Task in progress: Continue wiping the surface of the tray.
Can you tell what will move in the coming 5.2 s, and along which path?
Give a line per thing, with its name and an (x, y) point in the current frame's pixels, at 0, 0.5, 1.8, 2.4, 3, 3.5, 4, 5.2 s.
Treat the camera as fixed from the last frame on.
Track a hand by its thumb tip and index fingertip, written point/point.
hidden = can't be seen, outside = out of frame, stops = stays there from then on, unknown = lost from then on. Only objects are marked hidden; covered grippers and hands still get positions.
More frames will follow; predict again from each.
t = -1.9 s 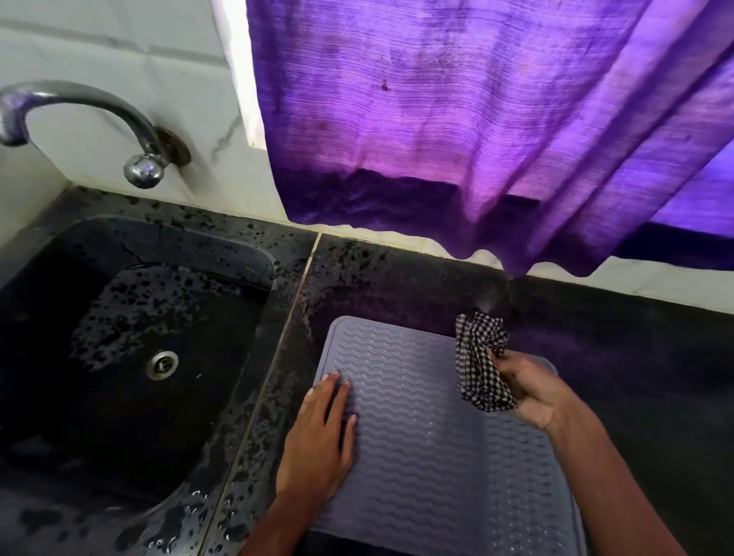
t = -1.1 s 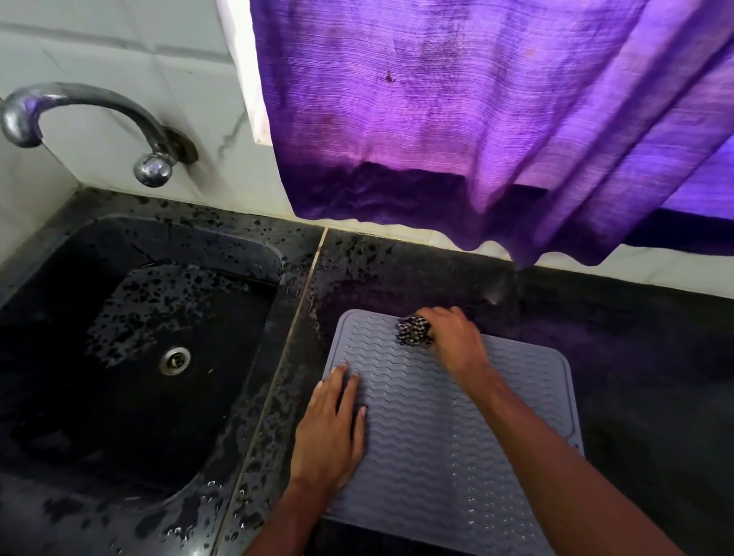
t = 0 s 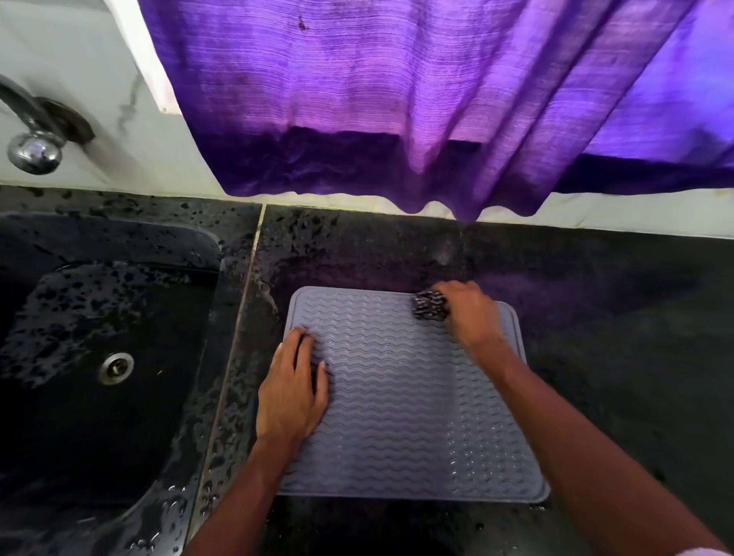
black and white checkered cloth: (431, 304) (430, 305) (326, 320) (500, 330) (305, 331) (449, 341) (386, 333) (458, 347)
left hand: (321, 364)/(310, 340) (321, 362)/(311, 340) (319, 361)/(308, 340) (320, 361)/(308, 343) (309, 371)/(295, 337) (308, 368)/(298, 337) (301, 374)/(294, 335) (296, 372)/(291, 332)
right hand: (455, 314)/(435, 296) (451, 322)/(434, 303) (349, 322)/(329, 301) (521, 346)/(503, 319) (321, 328)/(308, 312) (469, 355)/(447, 326) (407, 346)/(384, 318) (466, 362)/(450, 337)

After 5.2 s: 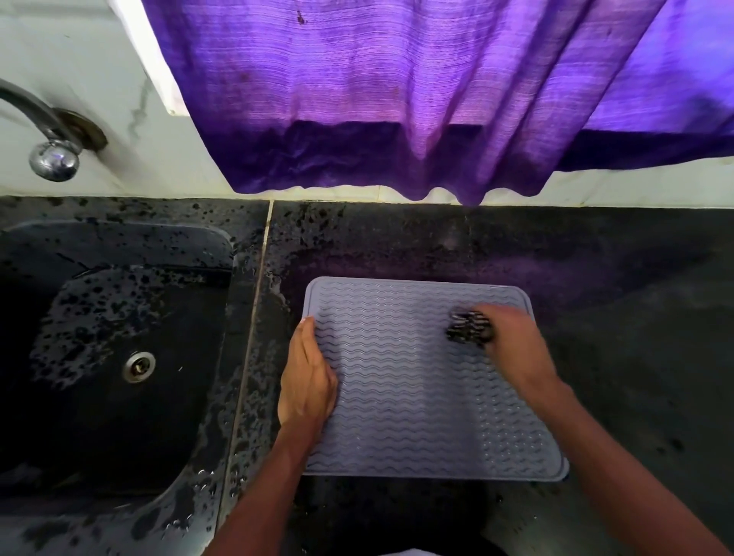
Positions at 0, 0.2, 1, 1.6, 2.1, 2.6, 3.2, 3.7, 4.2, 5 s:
black and white checkered cloth: (469, 327) (351, 333) (528, 346) (325, 349) (470, 352) (459, 354) (407, 360) (521, 362) (364, 367) (473, 365)
left hand: (312, 358)/(305, 321) (316, 362)/(307, 321) (312, 361)/(303, 318) (316, 365)/(301, 319) (312, 358)/(298, 313) (316, 353)/(315, 325) (328, 374)/(318, 340) (327, 375)/(317, 340) (322, 374)/(310, 343) (322, 375)/(311, 344)
right hand: (478, 341)/(461, 317) (367, 338)/(350, 313) (546, 362)/(527, 337) (347, 351)/(333, 328) (489, 361)/(470, 337) (477, 372)/(459, 340) (428, 369)/(410, 339) (539, 378)/(519, 353) (392, 370)/(370, 340) (490, 391)/(472, 354)

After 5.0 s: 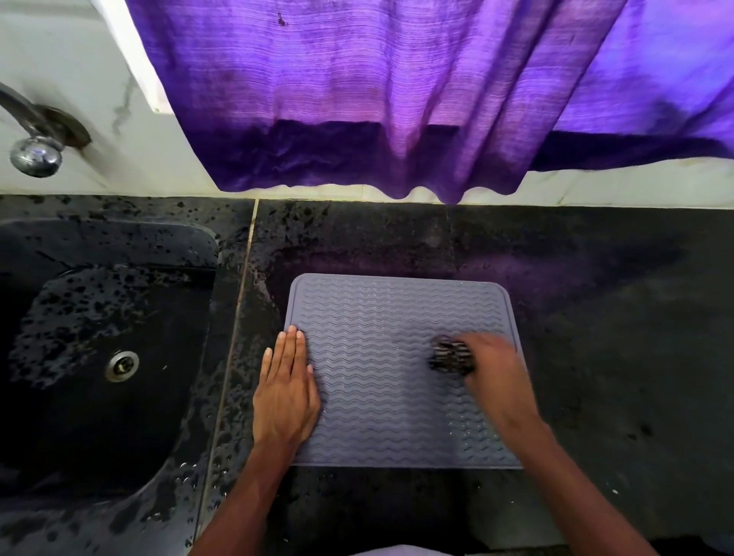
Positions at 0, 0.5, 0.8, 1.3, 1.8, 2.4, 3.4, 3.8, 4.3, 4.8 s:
black and white checkered cloth: (452, 355) (369, 366) (483, 366) (367, 372) (373, 379) (498, 374) (501, 383) (341, 421) (523, 415) (502, 292)
left hand: (305, 367)/(295, 338) (301, 367)/(296, 338) (300, 367)/(296, 338) (300, 372)/(297, 338) (298, 381)/(297, 338) (293, 379)/(296, 339) (291, 378)/(294, 339) (290, 379)/(302, 342) (292, 376)/(298, 343) (349, 365)/(332, 335)
right hand: (468, 381)/(451, 345) (390, 369)/(369, 344) (503, 385)/(481, 356) (383, 385)/(365, 354) (397, 385)/(375, 363) (515, 393)/(494, 368) (526, 406)/(499, 372) (366, 428)/(339, 397) (545, 427)/(521, 406) (518, 299)/(510, 293)

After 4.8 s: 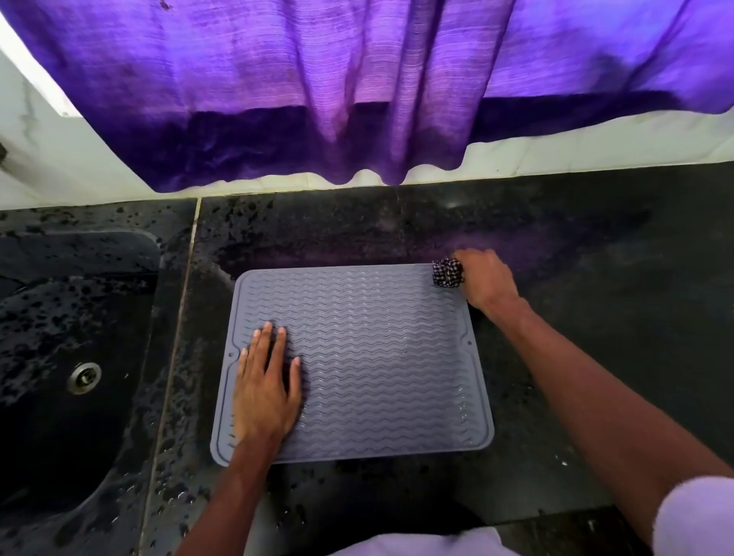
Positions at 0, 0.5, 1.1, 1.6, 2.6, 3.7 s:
black and white checkered cloth: (448, 272) (466, 357) (457, 329) (491, 442) (505, 427) (514, 337)
left hand: (292, 361)/(276, 331) (294, 358)/(276, 331) (292, 357)/(275, 331) (291, 357)/(275, 330) (289, 357)/(273, 332) (299, 367)/(283, 344)
right hand: (465, 278)/(457, 272) (486, 362)/(461, 350) (474, 339)/(457, 326) (510, 441)/(483, 440) (516, 434)/(490, 407) (518, 322)/(516, 318)

